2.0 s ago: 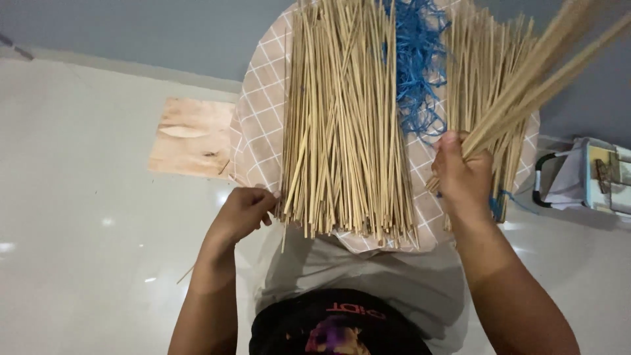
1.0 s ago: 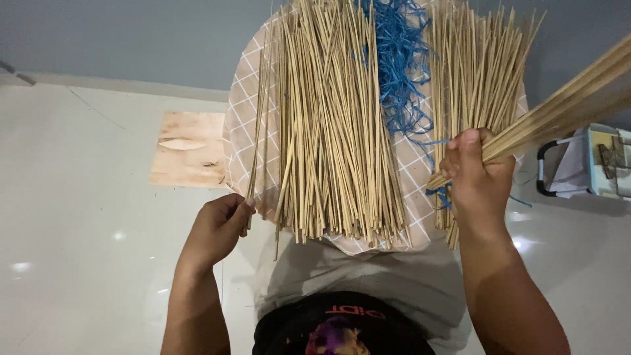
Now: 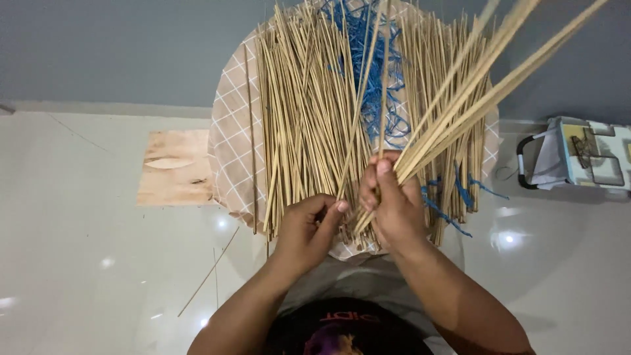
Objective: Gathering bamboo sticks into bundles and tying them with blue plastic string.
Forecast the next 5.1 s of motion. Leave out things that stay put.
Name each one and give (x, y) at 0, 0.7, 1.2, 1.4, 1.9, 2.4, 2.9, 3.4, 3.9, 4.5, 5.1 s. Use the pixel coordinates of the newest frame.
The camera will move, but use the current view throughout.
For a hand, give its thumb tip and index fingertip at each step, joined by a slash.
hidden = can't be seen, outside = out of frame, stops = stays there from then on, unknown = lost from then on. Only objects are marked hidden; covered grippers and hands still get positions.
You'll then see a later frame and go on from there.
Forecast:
bundle of bamboo sticks: (458, 106) (512, 121) (473, 93) (461, 87) (526, 116) (302, 120) (190, 126) (194, 144) (190, 176) (192, 184) (208, 190)
single bamboo stick: (250, 138) (250, 138) (252, 134) (224, 117) hidden hidden hidden hidden hidden hidden hidden
left hand: (342, 207)/(344, 221) (256, 181)/(254, 187) (251, 215)/(259, 227) (238, 207)/(248, 216) (343, 226)/(337, 209) (349, 189)/(312, 132) (268, 150)/(295, 185) (247, 155)/(272, 190) (246, 162)/(275, 199) (293, 203)/(303, 246) (358, 246)/(364, 222)
right hand: (386, 163)/(372, 160) (471, 126)/(464, 157) (420, 123)/(410, 157) (413, 129)/(409, 161) (466, 129)/(438, 139) (334, 182)/(332, 175) (329, 210)/(332, 206) (327, 236)/(328, 219) (408, 198)/(400, 155) (322, 253)/(314, 258) (352, 234)/(345, 224)

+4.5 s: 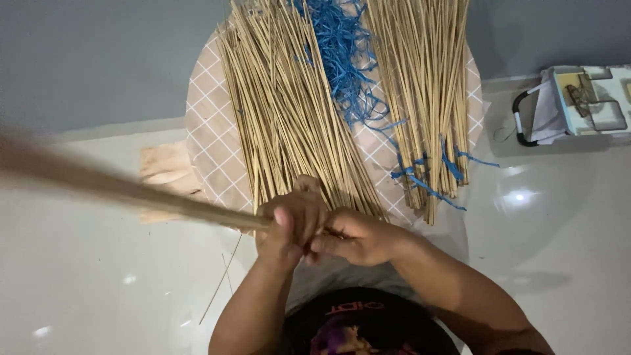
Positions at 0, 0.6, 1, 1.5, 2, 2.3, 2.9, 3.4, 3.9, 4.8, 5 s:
bundle of bamboo sticks: (168, 202) (189, 204) (221, 249) (217, 247) (275, 197) (271, 182) (272, 199) (301, 227) (238, 226) (211, 198) (230, 143)
blue plastic string: hidden hidden hidden hidden (380, 5) (361, 132) (356, 159) (393, 203) (358, 175) (384, 209) (394, 207)
left hand: (270, 206)/(293, 246) (348, 237)/(350, 212) (318, 208)/(303, 213) (294, 183)/(288, 197) (336, 156)/(345, 156) (333, 126)/(360, 92) (341, 145)/(355, 127) (386, 220)/(385, 207) (346, 199)/(338, 194) (366, 200)/(372, 192) (394, 207)/(393, 196)
right hand: (316, 248)/(309, 253) (346, 223)/(338, 214) (340, 189)/(338, 176) (380, 44)/(373, 54) (388, 12)/(375, 7) (374, 144)/(365, 150) (404, 198)/(382, 181) (394, 162)/(388, 170) (375, 202)/(376, 195) (363, 218)/(361, 220) (370, 213)/(365, 222)

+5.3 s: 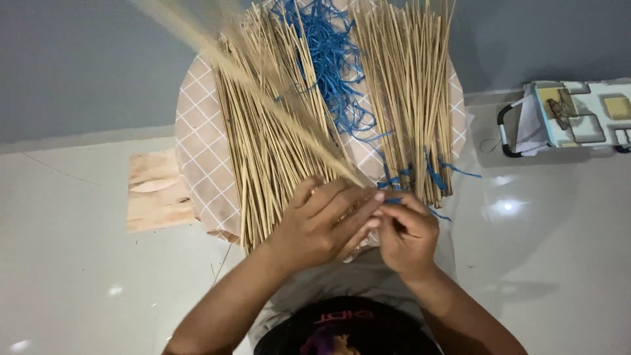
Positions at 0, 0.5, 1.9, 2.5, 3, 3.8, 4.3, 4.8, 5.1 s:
bundle of bamboo sticks: (281, 116) (305, 122) (315, 148) (312, 152) (313, 156) (312, 156) (314, 149) (321, 156) (337, 123)
blue plastic string: (388, 201) (371, 209) (339, 196) (339, 206) (341, 219) (337, 209) (345, 203) (352, 220) (383, 213)
left hand: (375, 220)/(377, 200) (354, 207)/(362, 201) (334, 204)/(339, 191) (335, 210)/(338, 207) (336, 220)/(322, 202) (300, 195)/(309, 199) (305, 197)/(309, 198) (344, 198)/(344, 207) (354, 213)/(360, 180)
right hand: (376, 208)/(372, 214) (374, 220)/(363, 208) (353, 193)/(350, 187) (348, 206)/(346, 205) (350, 214)/(338, 210) (363, 208)/(359, 209) (378, 203)/(375, 202) (377, 232)/(369, 215) (393, 228)/(380, 204)

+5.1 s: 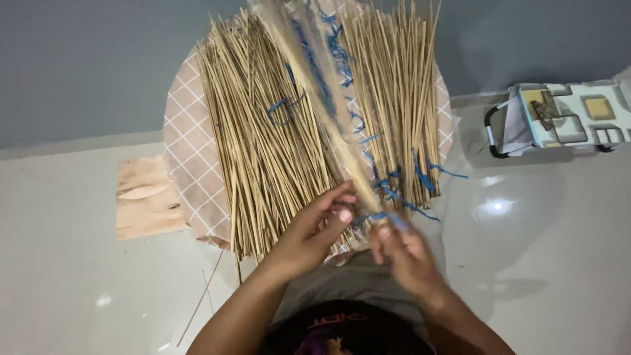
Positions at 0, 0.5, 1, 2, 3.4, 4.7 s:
bundle of bamboo sticks: (330, 128) (417, 127) (407, 126) stops
blue plastic string: (377, 217) (422, 176) (409, 181) stops
bundle of bamboo sticks: hidden hidden hidden (230, 130) (209, 143) (126, 138)
left hand: (348, 218)/(353, 185) (285, 235)/(293, 217) (270, 193)/(248, 211) (241, 116)/(225, 151) (224, 141)/(220, 148) (113, 104)/(128, 106)
right hand: (386, 232)/(374, 208) (414, 191)/(428, 161) (421, 208)/(434, 185) (405, 216)/(409, 192) (402, 221)/(403, 197) (402, 226)/(405, 200)

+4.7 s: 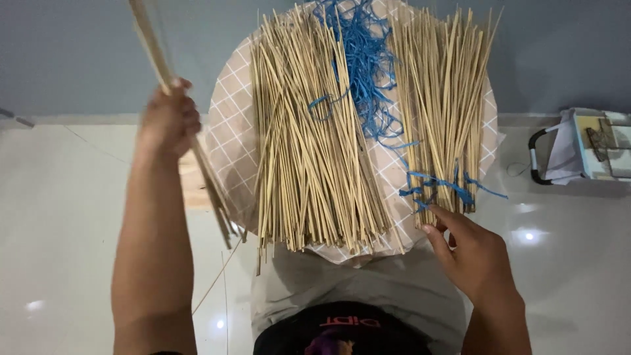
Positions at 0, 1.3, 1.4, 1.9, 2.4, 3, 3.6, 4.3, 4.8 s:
bundle of bamboo sticks: (179, 113) (276, 131) (273, 134) (242, 126) (233, 116) (209, 112) (132, 107) (161, 185) (181, 159)
left hand: (174, 81)/(186, 84) (292, 157)/(270, 162) (284, 160)/(266, 166) (251, 141)/(258, 149) (253, 119)/(250, 140) (219, 118)/(226, 130) (129, 76)/(133, 86) (217, 171)/(235, 200) (254, 169)/(274, 205)
right hand: (429, 232)/(435, 207) (422, 235)/(425, 211) (426, 238)/(427, 211) (424, 237)/(425, 212) (420, 237)/(422, 212) (423, 238)/(425, 212) (421, 238)/(422, 213) (374, 243)/(375, 203) (323, 233)/(328, 225)

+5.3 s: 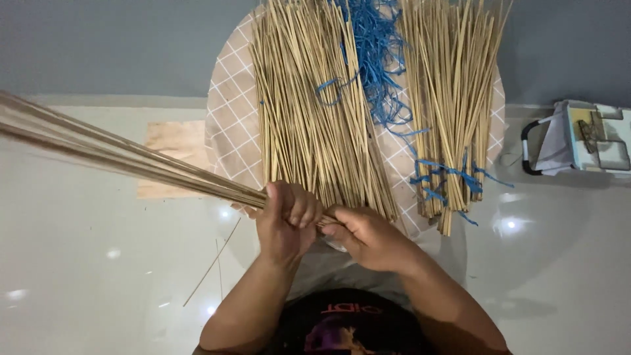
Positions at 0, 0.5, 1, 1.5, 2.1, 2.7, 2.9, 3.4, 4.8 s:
bundle of bamboo sticks: (168, 173) (165, 176) (151, 127) (222, 120) (216, 128) (161, 162) (161, 171) (164, 185) (239, 228)
left hand: (262, 183)/(278, 217) (274, 189)/(283, 211) (243, 174)/(239, 209) (282, 184)/(290, 190) (297, 187)/(306, 181) (237, 184)/(270, 209) (240, 188)/(273, 213) (216, 179)/(244, 209) (313, 222)/(303, 218)
right hand: (327, 221)/(332, 238) (325, 222)/(328, 228) (321, 178)/(332, 185) (317, 191)/(311, 198) (296, 213)/(296, 212) (304, 221)/(304, 208) (303, 228)/(311, 224) (302, 227)/(312, 225) (340, 210)/(351, 201)

